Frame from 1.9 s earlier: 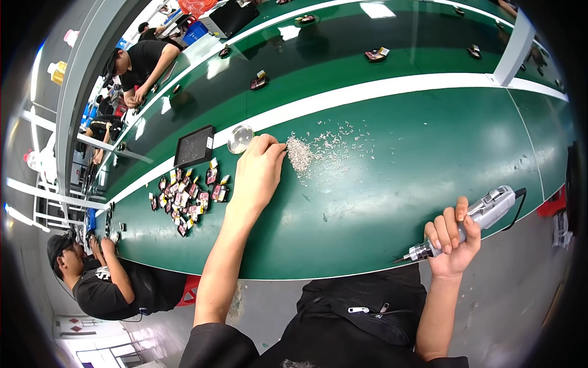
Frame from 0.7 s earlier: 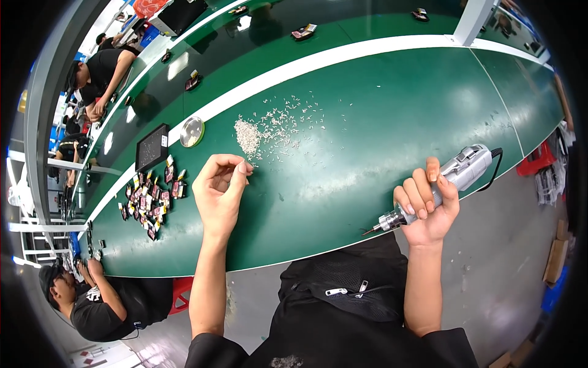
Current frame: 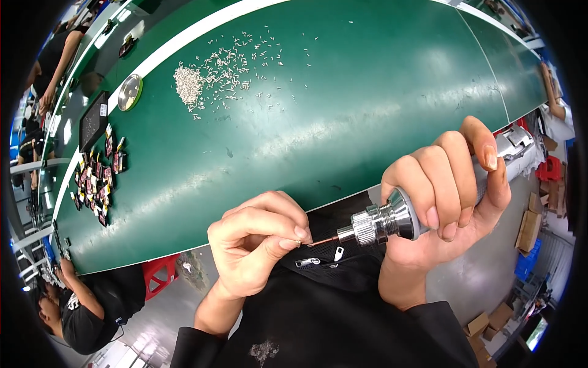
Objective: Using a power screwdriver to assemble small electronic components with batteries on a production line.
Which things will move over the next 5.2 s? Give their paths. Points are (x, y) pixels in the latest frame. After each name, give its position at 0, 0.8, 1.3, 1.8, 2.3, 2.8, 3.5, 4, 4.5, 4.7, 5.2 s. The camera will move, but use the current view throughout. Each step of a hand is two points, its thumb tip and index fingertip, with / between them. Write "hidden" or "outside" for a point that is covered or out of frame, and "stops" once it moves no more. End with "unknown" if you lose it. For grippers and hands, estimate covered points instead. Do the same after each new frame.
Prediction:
silver power screwdriver: (446, 189) (440, 187) (436, 186) (433, 186) (444, 190) (442, 184) (425, 148) (426, 153) (427, 142) (425, 151) (399, 201)
small electronic component with battery: (128, 45) (128, 45) (128, 45) (128, 45) (128, 45) (128, 45) (128, 45) (96, 87) (150, 58) (309, 148) (338, 163)
tiny silver screw: (306, 244) (319, 245) (319, 243) (320, 242) (320, 231) (323, 221) (320, 195) (321, 195) (318, 194) (318, 216) (301, 274)
left hand: (298, 235)/(298, 232) (315, 240)/(317, 235) (314, 238)/(316, 234) (316, 240)/(318, 236) (310, 229)/(315, 222) (309, 220)/(315, 213) (201, 175)/(172, 138) (103, 89)/(93, 93) (153, 75)/(148, 48) (288, 179)/(309, 139) (317, 173)/(330, 152)

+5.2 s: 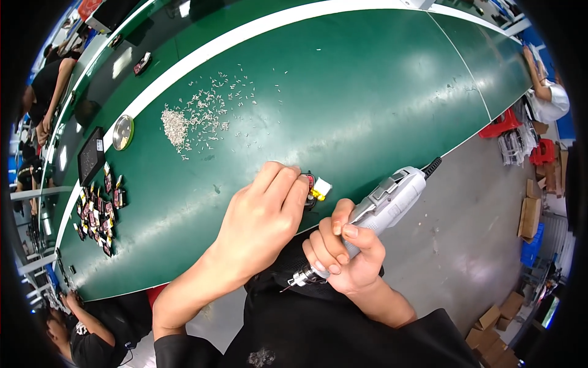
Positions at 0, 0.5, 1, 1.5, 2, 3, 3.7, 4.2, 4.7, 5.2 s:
silver power screwdriver: (367, 221) (376, 210) (409, 154) (390, 147) (373, 175) (382, 145) (385, 147) (377, 147) (362, 167) (371, 156)
small electronic component with battery: (311, 190) (319, 200) (318, 207) (317, 205) (320, 205) hidden hidden hidden hidden hidden
tiny silver screw: hidden hidden hidden hidden hidden hidden hidden hidden (257, 231) (270, 210)
left hand: (294, 200)/(303, 180) (297, 225)/(304, 197) (292, 230)/(303, 202) (297, 228)/(304, 201) (304, 224)/(308, 200) (91, 207)/(79, 197) (160, 134)/(157, 132) (221, 214)/(224, 220) (248, 229)/(260, 235) (177, 188)/(186, 170)
right hand: (350, 225)/(341, 231) (353, 222)/(348, 222) (424, 135)/(398, 138) (400, 135)/(384, 142) (337, 194)/(349, 183) (395, 123)/(386, 131) (388, 136)/(381, 143) (394, 125)/(382, 130) (402, 128)/(388, 135) (393, 130)/(385, 133)

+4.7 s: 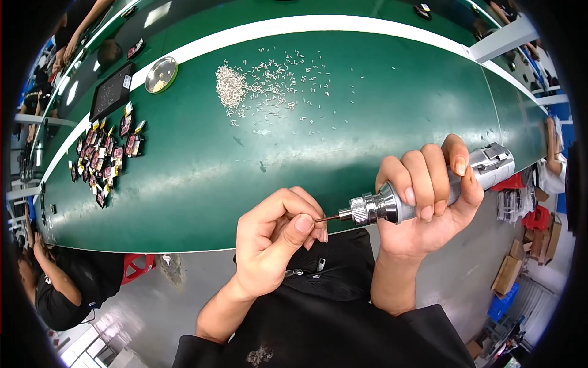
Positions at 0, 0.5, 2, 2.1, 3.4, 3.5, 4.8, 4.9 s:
silver power screwdriver: (436, 187) (434, 179) (416, 194) (413, 197) (432, 180) (431, 180) (450, 172) (431, 178)
small electronic component with battery: (136, 48) (136, 48) (303, 185) (304, 186) (324, 211) (324, 211) hidden hidden
tiny silver screw: (315, 221) (325, 202) (314, 230) (309, 236) hidden hidden hidden hidden
left hand: (309, 217)/(314, 226) (239, 151)/(245, 134) (281, 204)/(302, 168) (282, 203)/(301, 168) (298, 235)/(314, 207) (299, 235)/(314, 207) (105, 136)/(86, 121) (114, 123)/(95, 105)
right hand: (473, 167)/(467, 169) (455, 165)/(450, 165) (423, 181)/(415, 184) (417, 186)/(408, 189) (426, 175)/(411, 166) (424, 174)/(409, 167) (459, 163)/(453, 162) (446, 167)/(440, 167)

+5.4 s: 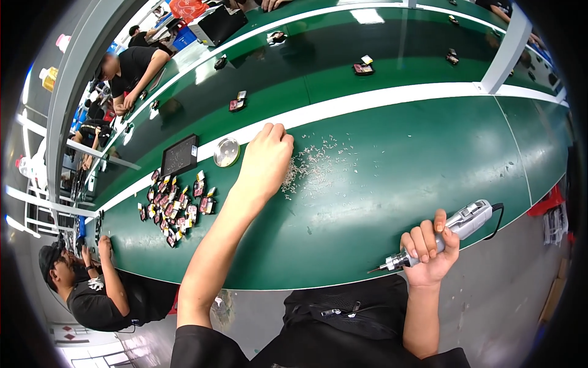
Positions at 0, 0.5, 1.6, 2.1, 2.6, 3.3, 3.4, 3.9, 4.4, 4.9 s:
silver power screwdriver: (444, 236) (445, 236) (433, 253) (439, 249) (432, 233) (431, 237) (429, 240) (426, 235) (424, 247) (400, 271)
small electronic component with battery: (238, 101) (238, 101) (238, 101) (238, 101) (238, 101) (202, 116) (209, 113) (312, 242) (316, 242) (333, 246)
tiny silver screw: hidden hidden (345, 274) (355, 263) (346, 255) (345, 263) (346, 263) (344, 262) (345, 271) hidden
left hand: (285, 150)/(286, 142) (278, 159)/(275, 160) (339, 271)/(348, 277) (352, 261)/(349, 264) (288, 227)/(296, 214) (209, 121)/(197, 117) (216, 120)/(209, 111) (298, 258)/(322, 243) (308, 250)/(314, 238) (321, 253)/(328, 237)
right hand: (448, 228)/(441, 229) (446, 229)/(440, 231) (462, 237)/(453, 236) (459, 236)/(448, 237) (446, 218)/(438, 217) (423, 234)/(419, 234) (424, 235)/(419, 235) (426, 228)/(418, 227) (428, 237)/(422, 237) (387, 276)/(382, 276)

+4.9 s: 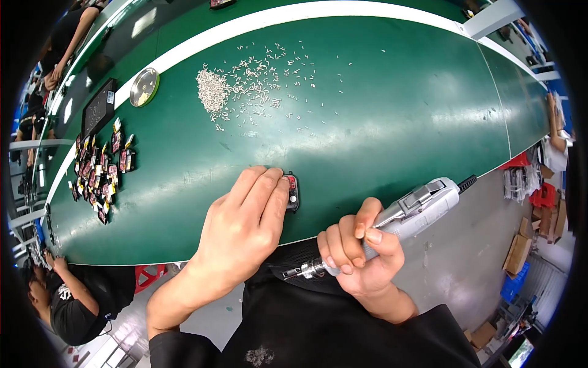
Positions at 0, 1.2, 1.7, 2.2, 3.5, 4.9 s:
silver power screwdriver: (390, 224) (425, 207) (413, 201) (415, 195) (421, 234) (434, 177)
small electronic component with battery: (290, 192) (315, 216) (312, 214) (313, 215) (300, 225) hidden
left hand: (273, 201)/(281, 179) (298, 243)/(306, 212) (299, 241)/(309, 214) (301, 241)/(307, 213) (298, 242)/(303, 216) (209, 134)/(210, 123)
right hand: (372, 230)/(366, 232) (448, 205)/(426, 197) (431, 192)/(409, 189) (432, 185)/(412, 184) (396, 283)/(393, 262) (429, 177)/(422, 176)

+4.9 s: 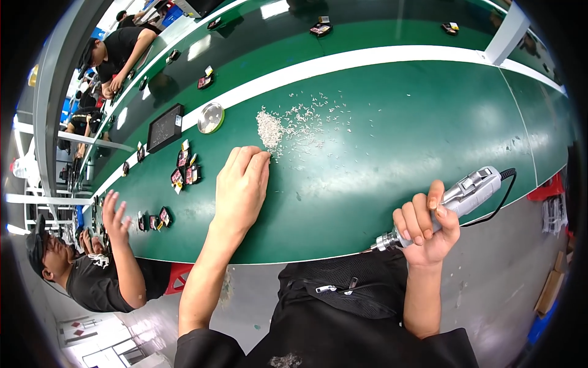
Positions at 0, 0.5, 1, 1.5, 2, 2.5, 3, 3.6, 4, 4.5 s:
silver power screwdriver: (446, 207) (445, 207) (444, 207) (437, 220) (420, 237) (420, 236) (412, 238) (408, 242) (414, 235) (426, 210)
tiny silver screw: hidden hidden hidden hidden hidden (331, 262) (323, 261) (328, 259) (340, 253) (338, 240)
left hand: (266, 164)/(268, 156) (270, 163)/(271, 155) (248, 164)/(244, 169) (306, 239)/(312, 235) (298, 239)/(305, 253) (318, 256)/(321, 261) (315, 251)/(321, 267) (323, 250)/(324, 262) (330, 245)/(331, 252) (199, 182)/(214, 178)

